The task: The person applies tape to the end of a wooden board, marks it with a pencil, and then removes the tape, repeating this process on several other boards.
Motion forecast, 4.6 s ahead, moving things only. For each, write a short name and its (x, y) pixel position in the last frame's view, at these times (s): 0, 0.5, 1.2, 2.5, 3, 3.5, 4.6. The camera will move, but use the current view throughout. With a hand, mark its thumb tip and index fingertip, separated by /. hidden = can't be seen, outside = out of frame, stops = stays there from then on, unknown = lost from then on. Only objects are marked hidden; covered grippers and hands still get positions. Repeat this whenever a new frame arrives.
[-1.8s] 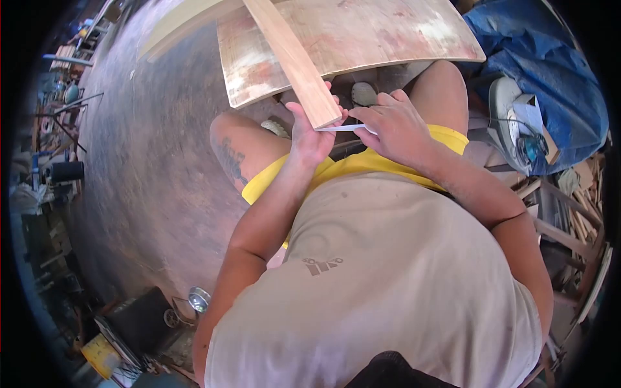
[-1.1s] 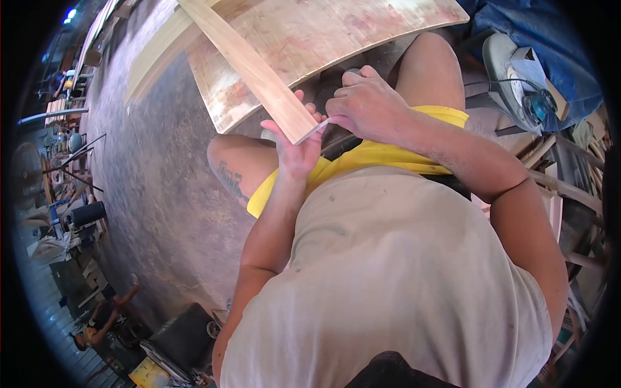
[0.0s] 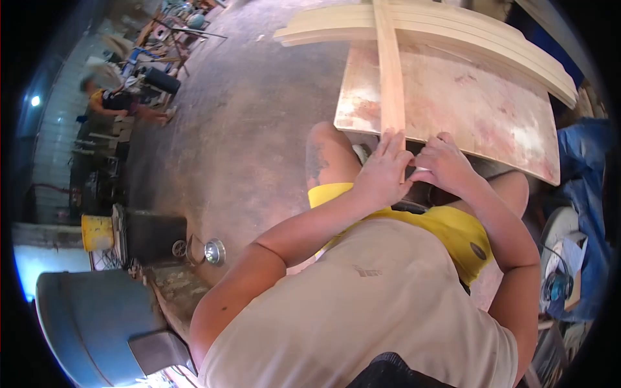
long wooden board: (389, 58) (396, 61) (389, 45) (389, 39) (395, 26) (395, 34) (401, 63)
roll of masking tape: hidden (422, 147) hidden (464, 100) (452, 97) stops
left hand: (410, 182)/(410, 158) (415, 174)/(410, 158) (413, 167)/(410, 160) (418, 171)/(413, 167) (427, 179)/(417, 167) (429, 181)/(422, 162) (406, 142)/(405, 135)
right hand: (416, 180)/(417, 166) (423, 173)/(425, 161) (427, 165)/(427, 164) (447, 105)/(449, 83) (432, 168)/(425, 161) (419, 174)/(409, 166) (416, 169)/(415, 171)

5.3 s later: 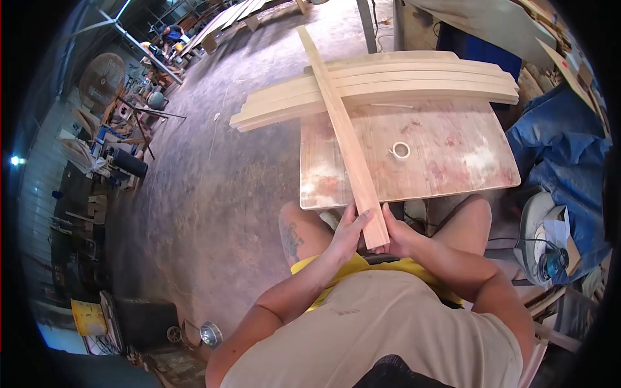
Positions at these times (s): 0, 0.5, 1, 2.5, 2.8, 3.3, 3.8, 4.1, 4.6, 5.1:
long wooden board: (341, 121) (341, 122) (342, 124) (345, 146) (338, 150) (335, 154) stops
wooden pencil: (391, 106) (391, 106) (391, 106) (451, 236) (407, 260) (414, 254) (415, 258) (416, 252) (417, 251) (410, 253)
left hand: (368, 209)/(366, 198) (362, 179)/(378, 180) (348, 206)/(388, 209) (337, 198)/(386, 201) (325, 191)/(381, 194) (309, 179)/(375, 188) stops
right hand: (383, 205)/(364, 224) (389, 208)/(385, 220) (398, 121)/(403, 113) (484, 263)/(450, 235) (441, 265)/(411, 241) (382, 245)/(385, 239) (377, 233)/(377, 234) (375, 229)/(377, 229) (374, 231)/(381, 232) (372, 231)/(374, 231)

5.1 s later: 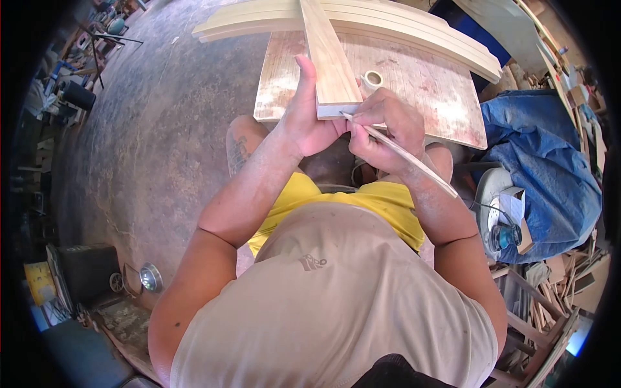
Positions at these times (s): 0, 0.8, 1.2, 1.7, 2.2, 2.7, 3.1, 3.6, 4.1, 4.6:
long wooden board: (322, 41) (327, 45) (322, 37) (358, 40) (307, 46) (313, 84) (288, 74) (271, 70) (253, 80) (270, 69)
wooden pencil: (403, 152) hidden hidden (499, 201) (436, 81) (404, 60) (346, 50) (294, 48) (307, 51) (314, 16)
left hand: (285, 60)/(357, 79) (336, 115)/(343, 111) (316, 39)/(337, 53) outside (294, 35)/(317, 31) (179, 203)/(173, 191) (217, 239)/(210, 231) (227, 240)/(222, 243) (235, 179)/(227, 193) (277, 65)/(279, 76)
right hand: (354, 123)/(361, 119) (356, 95)/(338, 102) (344, 119)/(337, 114) (475, 213)/(472, 193) (427, 79)/(431, 45) (397, 62)/(389, 39) (329, 27)/(318, 16) (288, 40)/(280, 34) (297, 47)/(307, 40) (278, 23)/(277, 25)

